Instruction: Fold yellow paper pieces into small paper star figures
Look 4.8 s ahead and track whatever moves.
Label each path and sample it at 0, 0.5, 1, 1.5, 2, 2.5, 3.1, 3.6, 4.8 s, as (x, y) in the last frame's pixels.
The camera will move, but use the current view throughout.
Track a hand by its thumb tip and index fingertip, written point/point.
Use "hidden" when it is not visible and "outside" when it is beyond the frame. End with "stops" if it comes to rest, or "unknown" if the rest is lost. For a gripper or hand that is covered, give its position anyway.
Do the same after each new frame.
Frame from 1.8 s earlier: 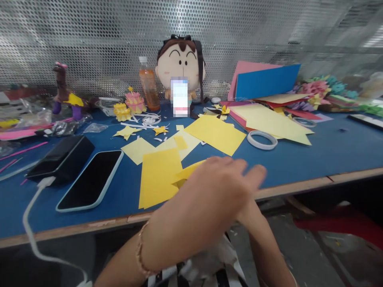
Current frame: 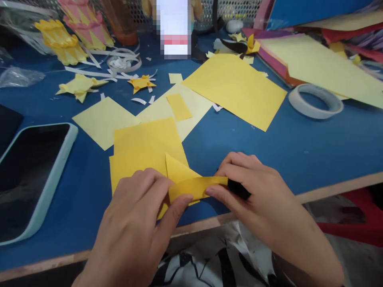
left hand: (183, 194)/(175, 205) (186, 189)/(168, 214) (185, 188)/(167, 213) (180, 189)/(169, 207) (180, 185)/(168, 210) (181, 188)/(170, 205) (186, 220)/(198, 201) (191, 221)/(201, 205) (155, 219)/(177, 209)
right hand: (207, 182)/(219, 196) (207, 185)/(225, 197) (207, 183)/(224, 196) (206, 184)/(224, 197) (208, 182)/(224, 196) (208, 183)/(225, 196) (208, 181)/(227, 196) (207, 179)/(227, 194) (211, 183)/(209, 200)

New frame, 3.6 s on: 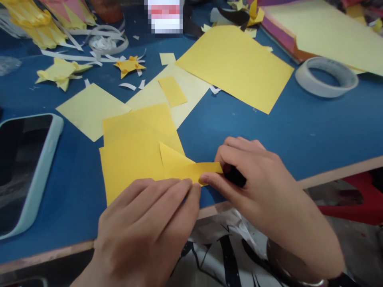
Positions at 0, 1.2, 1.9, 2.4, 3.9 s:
folded yellow paper piece: (177, 166) (177, 172) (167, 170) (177, 172) (149, 194)
left hand: (188, 211)/(199, 194) (150, 210)/(173, 199) (148, 197)/(166, 196) (167, 203)/(198, 191) unknown
right hand: (205, 168)/(226, 181) (209, 171)/(207, 188) (192, 187)/(183, 193) (236, 177)/(220, 177) (192, 209)/(198, 228)

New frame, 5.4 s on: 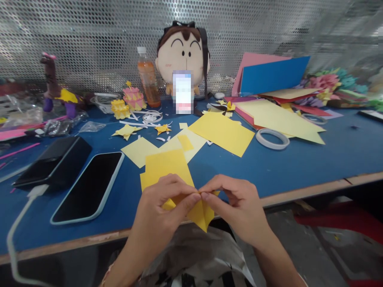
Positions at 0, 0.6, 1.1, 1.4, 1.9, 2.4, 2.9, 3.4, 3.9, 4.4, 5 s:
folded yellow paper piece: (196, 210) (197, 209) (195, 205) (194, 205) (195, 205) (196, 206) (196, 213) (196, 212) (191, 208) (188, 204) (187, 176)
left hand: (196, 192)/(201, 200) (198, 195)/(189, 207) (193, 192)/(185, 206) (193, 190)/(187, 203) (194, 198)/(190, 208) (195, 198)/(192, 206) (194, 202)/(192, 216) (191, 200)/(187, 211) (190, 195)/(187, 207) (188, 194)/(186, 204) (183, 185)/(170, 156)
right hand: (202, 190)/(200, 198) (200, 200)/(214, 210) (198, 196)/(216, 208) (198, 196)/(215, 207) (197, 195)/(208, 205) (193, 196)/(209, 205) (193, 204)/(201, 207) (195, 203)/(205, 209) (199, 205)/(208, 211) (201, 207)/(210, 214) (207, 190)/(212, 193)

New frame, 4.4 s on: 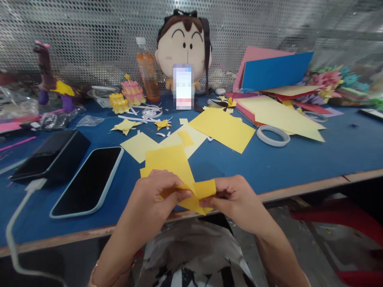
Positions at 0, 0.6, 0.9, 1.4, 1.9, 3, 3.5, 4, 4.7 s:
folded yellow paper piece: (189, 199) (188, 171) (186, 170) (174, 175) (167, 162) (172, 167) (178, 168) (181, 169) (200, 184)
small yellow paper strip: hidden (225, 171) (220, 173) (215, 188) (221, 173) (186, 138) stops
left hand: (189, 189)/(187, 199) (185, 180)/(171, 151) (204, 192)/(206, 189) (197, 188)/(196, 190) (187, 180)/(183, 189) (184, 180)/(181, 201) (192, 180)/(188, 201) (188, 183)/(189, 196) (188, 188)/(200, 192)
right hand: (201, 202)/(211, 209) (209, 185)/(213, 188) (197, 197)/(201, 191) (198, 193)/(202, 193) (198, 188)/(203, 195) (188, 172)/(195, 180) (197, 173)/(195, 169) (197, 178)/(197, 172) (211, 193)/(202, 193)

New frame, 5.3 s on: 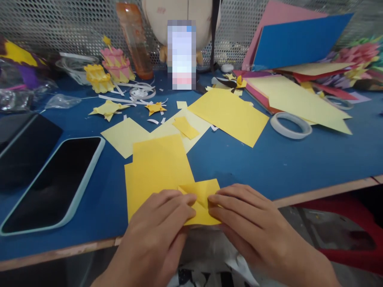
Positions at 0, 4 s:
folded yellow paper piece: (202, 201) (198, 192)
left hand: (179, 217)/(195, 217) (192, 221)/(203, 212)
right hand: (221, 217)/(206, 216) (216, 198)/(206, 200)

